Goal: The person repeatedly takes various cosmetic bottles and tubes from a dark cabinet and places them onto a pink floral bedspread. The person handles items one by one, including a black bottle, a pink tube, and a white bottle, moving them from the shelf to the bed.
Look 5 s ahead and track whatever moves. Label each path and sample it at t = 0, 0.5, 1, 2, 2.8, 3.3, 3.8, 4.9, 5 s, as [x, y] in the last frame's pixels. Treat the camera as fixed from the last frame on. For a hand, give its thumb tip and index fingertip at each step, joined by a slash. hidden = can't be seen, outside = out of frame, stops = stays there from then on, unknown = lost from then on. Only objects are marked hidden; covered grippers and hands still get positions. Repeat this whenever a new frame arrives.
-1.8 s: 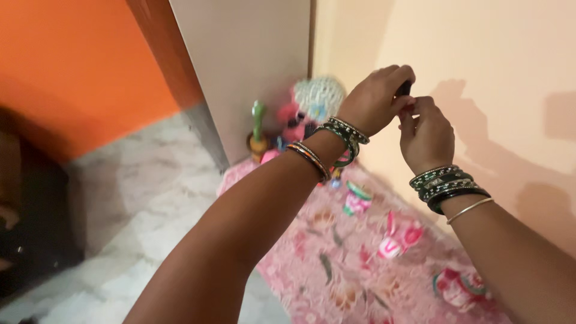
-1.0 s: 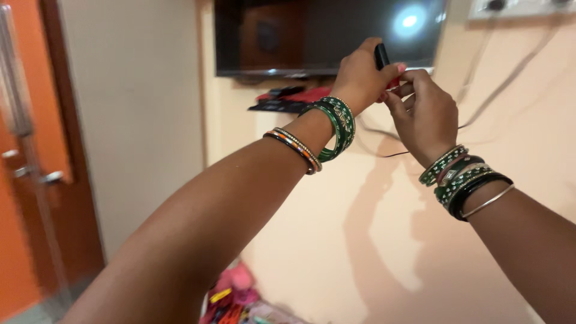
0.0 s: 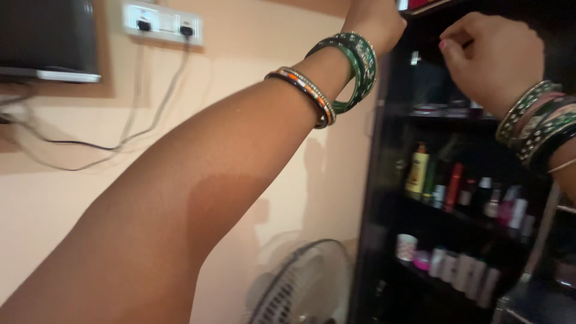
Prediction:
red nail polish bottle with black cap: [341, 23] [407, 26] [480, 30] hidden [502, 81] [502, 87] [502, 89] [496, 101] [496, 101]
left hand: [403, 15]/[393, 14] outside/[483, 5] [501, 0]/[488, 11] [501, 49]/[509, 23] [520, 78]/[516, 57] [521, 86]/[518, 65] [521, 88]/[517, 69] [510, 88]/[508, 83] [514, 96]/[516, 94]
right hand: [446, 41]/[448, 37] outside outside [560, 62]/[566, 56] [548, 83]/[554, 78] [546, 82]/[552, 82] [550, 83]/[556, 80] [562, 85]/[573, 86] [559, 88]/[572, 87]

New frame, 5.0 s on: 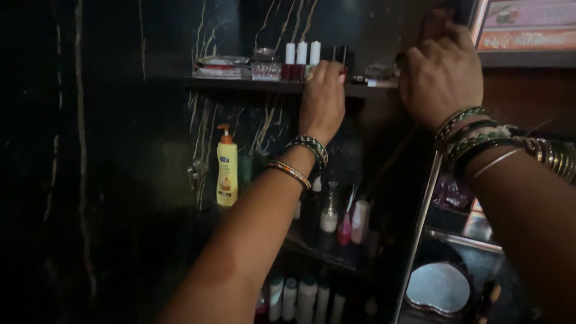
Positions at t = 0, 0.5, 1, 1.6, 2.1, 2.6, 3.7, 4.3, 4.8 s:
tall black and grey bottle: [372, 232] [372, 232] [372, 232] [373, 211] [375, 191] [319, 152] outside hidden hidden
left hand: [341, 76]/[342, 74] [386, 149]/[394, 127] [377, 192]/[382, 166] [374, 201]/[377, 179] [390, 170]/[379, 139] [344, 123]/[307, 66] unknown
right hand: [405, 69]/[419, 69] [374, 165]/[382, 132] [386, 199]/[383, 165] [385, 202]/[391, 168] [362, 190]/[412, 148] [300, 150]/[364, 95] unknown

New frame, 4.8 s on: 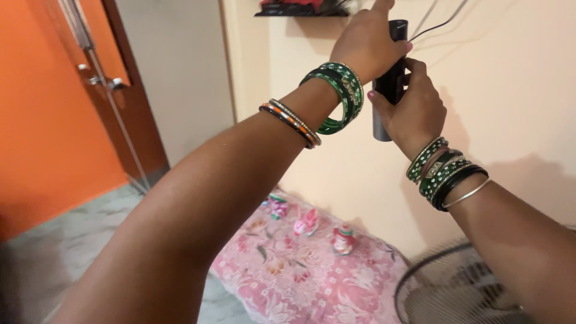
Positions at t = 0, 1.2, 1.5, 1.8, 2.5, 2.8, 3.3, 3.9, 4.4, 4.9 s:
tall black and grey bottle: [391, 81] [270, 194] [271, 216] [274, 224] [273, 230] stops
left hand: [406, 46]/outside [269, 196]/[270, 190] [270, 218]/[270, 211] [272, 226]/[274, 219] [294, 202]/[291, 191] [306, 160]/[304, 146] [375, 89]/[378, 65] outside unknown
right hand: [371, 96]/[405, 66] [285, 206]/[292, 194] [293, 222]/[299, 211] [294, 228]/[300, 218] [299, 207]/[304, 194] [312, 171]/[318, 155] [378, 112]/[392, 86] outside unknown

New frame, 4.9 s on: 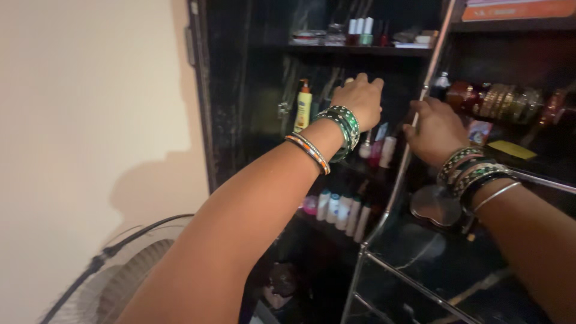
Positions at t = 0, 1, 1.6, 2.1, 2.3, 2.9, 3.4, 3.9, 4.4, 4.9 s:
pink and white cream tube: [378, 146] [378, 146] [398, 133] [388, 135] [381, 124] [356, 100] [285, 104] [178, 163] outside hidden
left hand: [379, 110]/[377, 91] [384, 140]/[387, 133] [406, 147]/[406, 143] [391, 134]/[391, 135] [381, 117]/[385, 116] [347, 92]/[341, 69] [268, 89]/[262, 61] [149, 132]/[137, 111] outside unknown
right hand: [406, 129]/[415, 104] [414, 150]/[416, 146] [413, 150]/[416, 146] [413, 148]/[414, 138] [398, 137]/[402, 125] [353, 103]/[358, 97] [279, 102]/[281, 100] [174, 151]/[177, 149] outside outside

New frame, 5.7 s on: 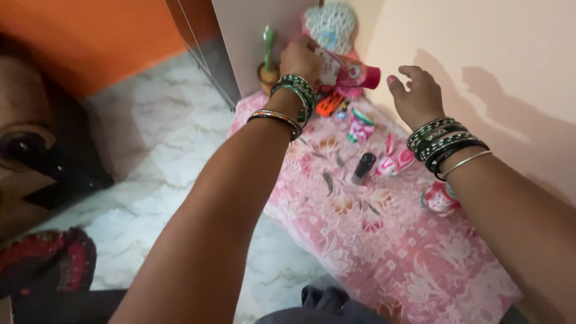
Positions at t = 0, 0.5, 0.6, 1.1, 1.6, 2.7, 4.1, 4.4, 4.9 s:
pink and white cream tube: [345, 71] [319, 139] [321, 147] [326, 161] stops
left hand: [316, 54]/[316, 49] [302, 134]/[305, 132] [304, 142]/[306, 141] [314, 159]/[306, 155] [340, 109]/[342, 98] unknown
right hand: [391, 80]/[403, 71] [355, 132]/[362, 126] [352, 136]/[357, 129] [359, 142]/[363, 135] [369, 116]/[375, 102] unknown

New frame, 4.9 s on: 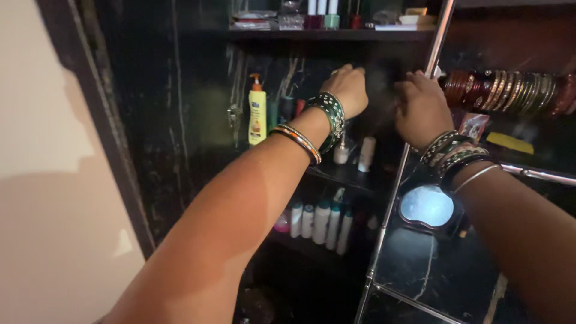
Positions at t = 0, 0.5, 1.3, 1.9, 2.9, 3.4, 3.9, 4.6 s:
small white bottle: [366, 154] [366, 154] [367, 146] [367, 140] [292, 60] outside hidden hidden
left hand: [355, 91]/[360, 81] [366, 126]/[370, 117] [373, 149]/[375, 141] [368, 133]/[374, 118] [283, 56]/[271, 0] outside unknown
right hand: [400, 104]/[398, 84] [391, 120]/[387, 109] [397, 127]/[393, 112] [392, 123]/[392, 113] [272, 96]/[292, 56] outside unknown

